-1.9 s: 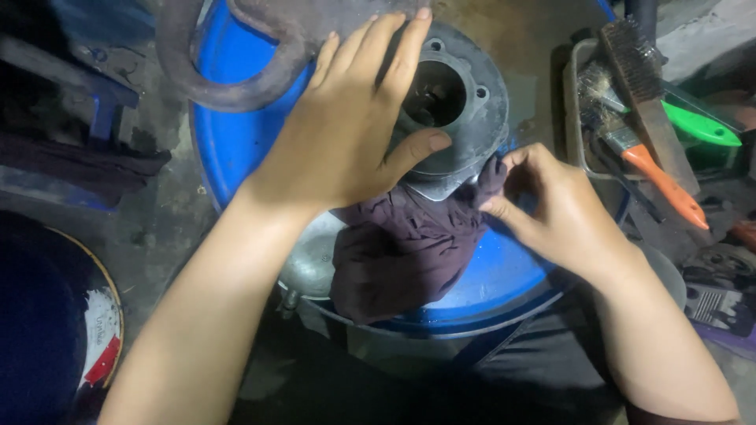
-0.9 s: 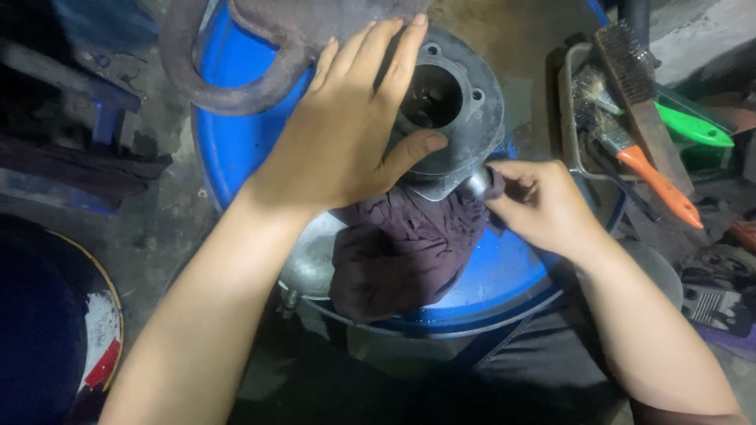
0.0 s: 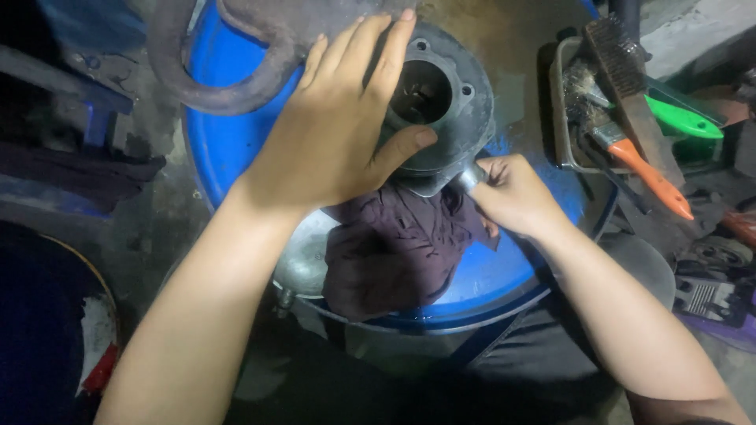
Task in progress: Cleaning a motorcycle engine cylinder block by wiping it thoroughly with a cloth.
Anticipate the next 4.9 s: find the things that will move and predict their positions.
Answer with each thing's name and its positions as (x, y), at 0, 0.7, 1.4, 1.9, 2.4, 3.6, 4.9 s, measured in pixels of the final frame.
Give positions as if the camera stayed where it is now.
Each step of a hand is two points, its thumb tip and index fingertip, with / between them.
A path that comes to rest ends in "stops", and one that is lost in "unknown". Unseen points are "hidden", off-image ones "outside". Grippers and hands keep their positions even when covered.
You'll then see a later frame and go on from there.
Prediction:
left hand: (436, 132)/(408, 18) (434, 132)/(408, 21) (434, 132)/(410, 21) (439, 132)/(408, 23) (438, 136)/(410, 25) (430, 134)/(405, 26) (430, 181)/(431, 118)
right hand: (451, 175)/(485, 205) (454, 169)/(468, 213) (450, 167)/(475, 231) (452, 183)/(464, 219) (448, 169)/(470, 216) (461, 221)/(456, 210) (469, 163)/(459, 130)

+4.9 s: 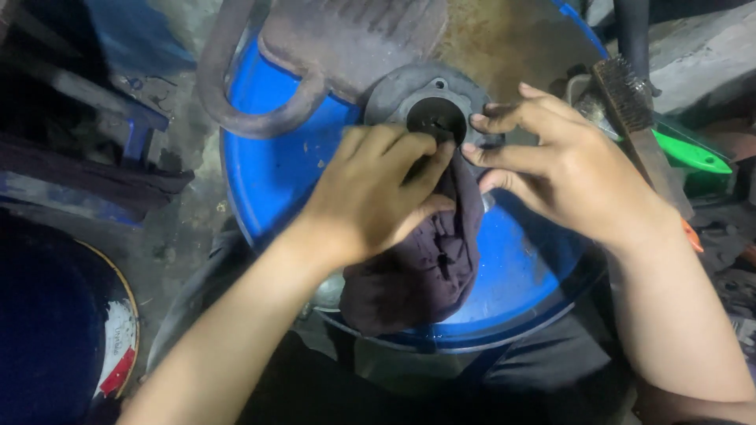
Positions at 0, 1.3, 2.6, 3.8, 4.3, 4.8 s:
dark purple cloth: (419, 262) (407, 249) (399, 249) (402, 257) (399, 250) (395, 250)
left hand: (444, 206)/(446, 150) (405, 195)/(406, 179) (433, 162)/(405, 113) (418, 203)/(427, 187) (395, 183)/(405, 163) (376, 166)/(391, 148)
right hand: (480, 190)/(471, 160) (491, 203)/(474, 149) (449, 202)/(511, 52) (446, 203)/(451, 114) (434, 210)/(454, 149) (441, 207)/(454, 148)

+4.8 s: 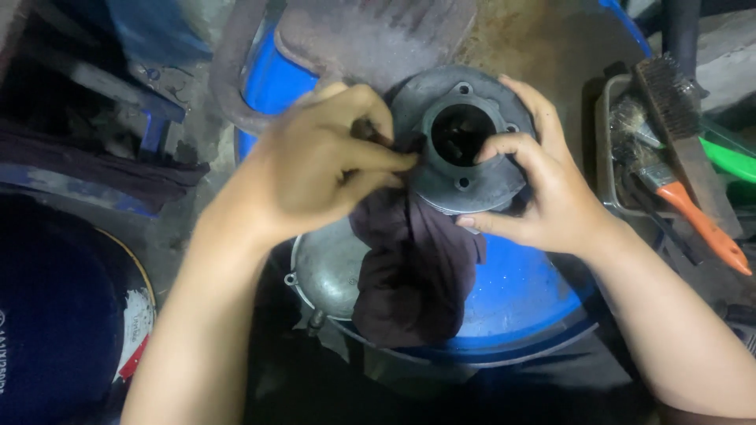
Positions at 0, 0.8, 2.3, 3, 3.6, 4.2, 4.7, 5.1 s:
dark purple cloth: (413, 269) (423, 284) (423, 287) (425, 288) (437, 287) (437, 295) stops
left hand: (396, 178)/(413, 159) (468, 199)/(474, 183) (477, 216)/(477, 210) (436, 212)/(446, 212) (433, 233)/(448, 221) (442, 226)/(444, 224) (439, 227)/(407, 244) (421, 219)/(434, 228)
right hand: (463, 221)/(481, 158) (467, 225)/(489, 161) (468, 225)/(489, 159) (476, 226)/(485, 160) (475, 227)/(485, 162) (535, 196)/(486, 157) (519, 173)/(479, 151) (491, 226)/(488, 165)

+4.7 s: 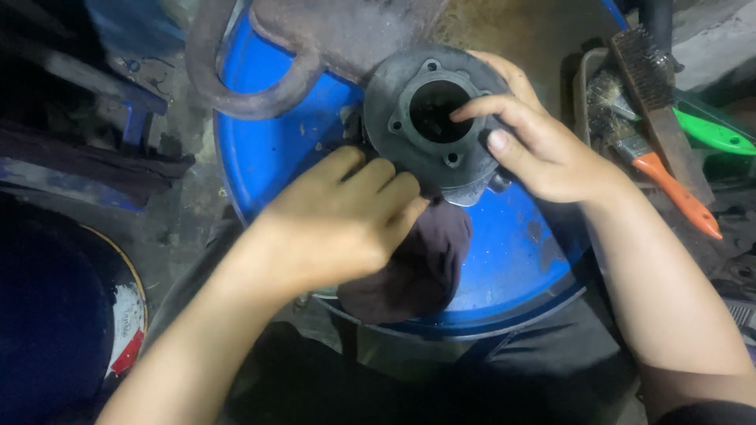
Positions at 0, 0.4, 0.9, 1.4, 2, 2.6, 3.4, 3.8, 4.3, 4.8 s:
dark purple cloth: (413, 267) (412, 265) (390, 249) (393, 245) (394, 242) (399, 251) (398, 257) (397, 265) (399, 262) (402, 268)
grey finned engine cylinder block: (438, 119) (440, 118) (452, 110) (461, 116) (468, 114) (461, 109) stops
left hand: (415, 196)/(384, 214) (396, 187)/(410, 196) (382, 153)/(384, 150) (392, 161)/(380, 160) (392, 155)/(397, 142) (393, 155)/(389, 157) (413, 177)/(415, 159) (438, 189)/(430, 185) (421, 171)/(411, 168) (428, 170)/(429, 172)
right hand: (492, 139)/(454, 121) (467, 194)/(464, 135) (470, 184)/(464, 123) (477, 188)/(481, 123) (475, 183)/(489, 120) (466, 195)/(479, 120) (462, 186)/(472, 118) (477, 191)/(478, 122) (479, 173)/(475, 124) (479, 173)/(476, 127)

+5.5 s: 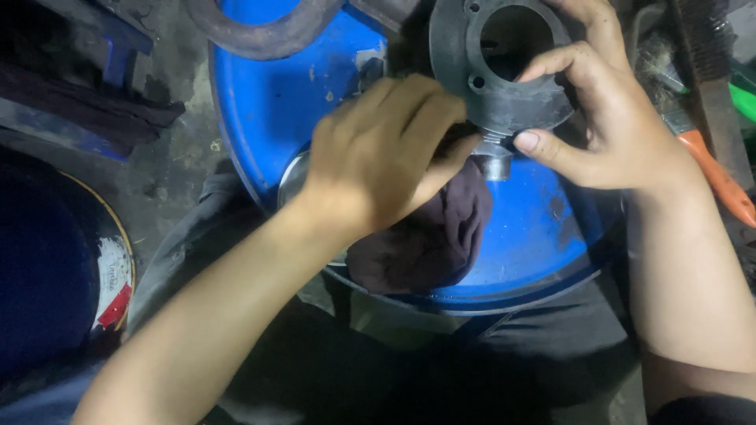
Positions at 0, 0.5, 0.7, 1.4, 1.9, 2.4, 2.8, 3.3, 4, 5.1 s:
dark purple cloth: (423, 236) (433, 240) (437, 244) (449, 249) (439, 250) (438, 254) (432, 250) (428, 248) (419, 235) (419, 235)
left hand: (474, 129)/(448, 116) (484, 136)/(455, 138) (466, 132)/(460, 137) (496, 156)/(487, 149) (483, 136)/(475, 138) (486, 142)/(476, 140) (483, 151)/(478, 141) (473, 155)/(491, 137) (419, 153)/(473, 137) (456, 171)/(505, 138)
right hand: (520, 141)/(522, 83) (521, 141)/(522, 80) (525, 140)/(520, 77) (546, 129)/(518, 82) (537, 133)/(520, 81) (536, 130)/(519, 81) (538, 134)/(520, 84) (535, 132)/(518, 86) stops

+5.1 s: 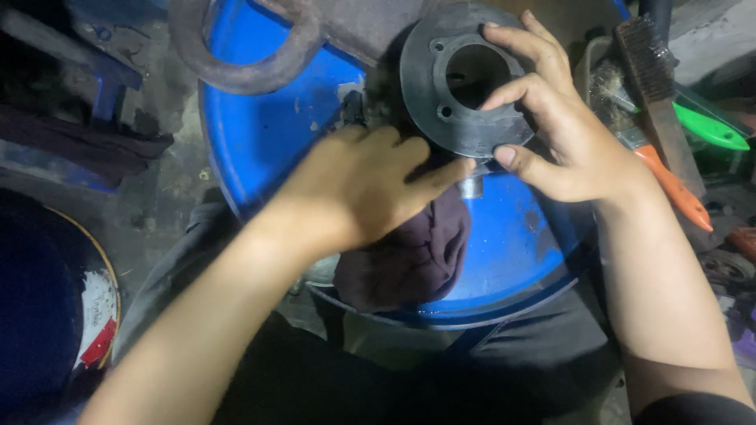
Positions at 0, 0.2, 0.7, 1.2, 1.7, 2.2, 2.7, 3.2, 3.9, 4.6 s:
grey finned engine cylinder block: (470, 85) (471, 86) (471, 86) (473, 85) (471, 87) (472, 86) (471, 87) (470, 91) (460, 99) (458, 97)
left hand: (435, 191)/(478, 160) (400, 168)/(437, 147) (393, 177)/(462, 167) (395, 181)/(456, 166) (396, 179)/(442, 161) (391, 175)/(432, 166) (411, 208)/(470, 164) (389, 180)/(438, 154) (383, 181)/(426, 164) (407, 193)/(467, 177)
right hand: (498, 155)/(483, 112) (500, 154)/(485, 114) (499, 153)/(484, 113) (500, 156)/(483, 114) (498, 156)/(483, 113) (499, 155)/(483, 116) (507, 150)/(485, 115) (518, 141)/(485, 111) (490, 105)/(495, 115) (488, 103)/(493, 113)

